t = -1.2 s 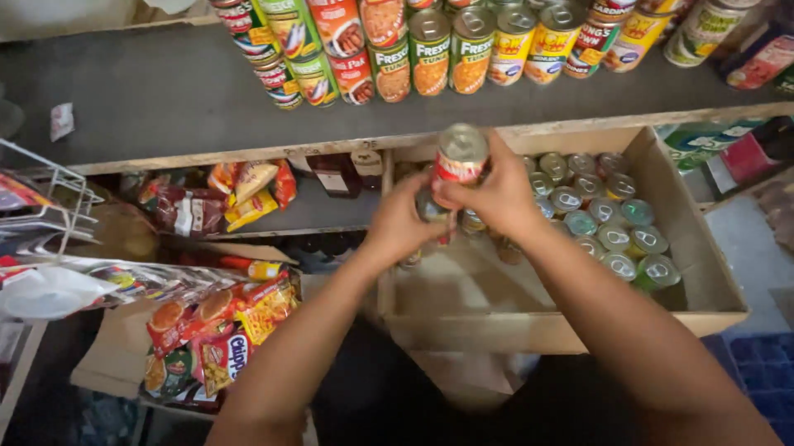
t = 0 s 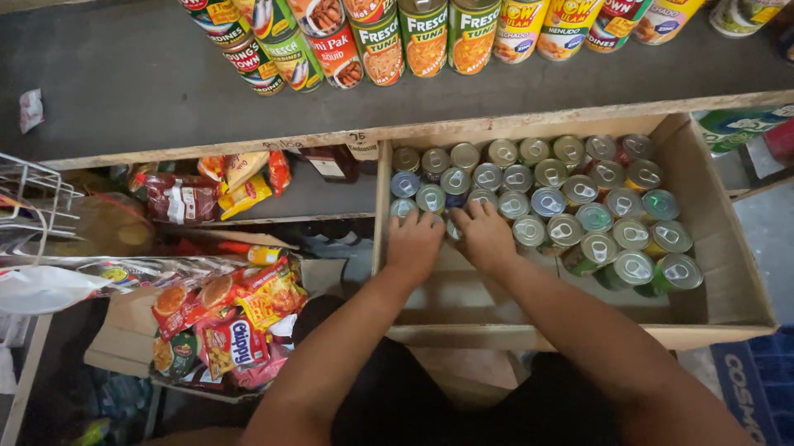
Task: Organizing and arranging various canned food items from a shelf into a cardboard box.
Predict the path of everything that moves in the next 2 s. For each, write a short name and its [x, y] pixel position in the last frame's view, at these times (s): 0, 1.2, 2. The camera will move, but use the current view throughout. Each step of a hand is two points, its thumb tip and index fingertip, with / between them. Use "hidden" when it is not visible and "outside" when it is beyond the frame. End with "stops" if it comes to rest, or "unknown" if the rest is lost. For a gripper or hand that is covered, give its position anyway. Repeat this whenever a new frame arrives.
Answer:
red-labelled can: [458, 230] [439, 234] [439, 234]
green Fresca tuna can: [368, 7] outside outside
green Fresca tuna can: [380, 52] [361, 33] [368, 65]
left hand: [435, 236]/[435, 230] [370, 52]/[323, 9] [391, 68]/[341, 34]
right hand: [450, 241]/[452, 215] outside [356, 32]/outside

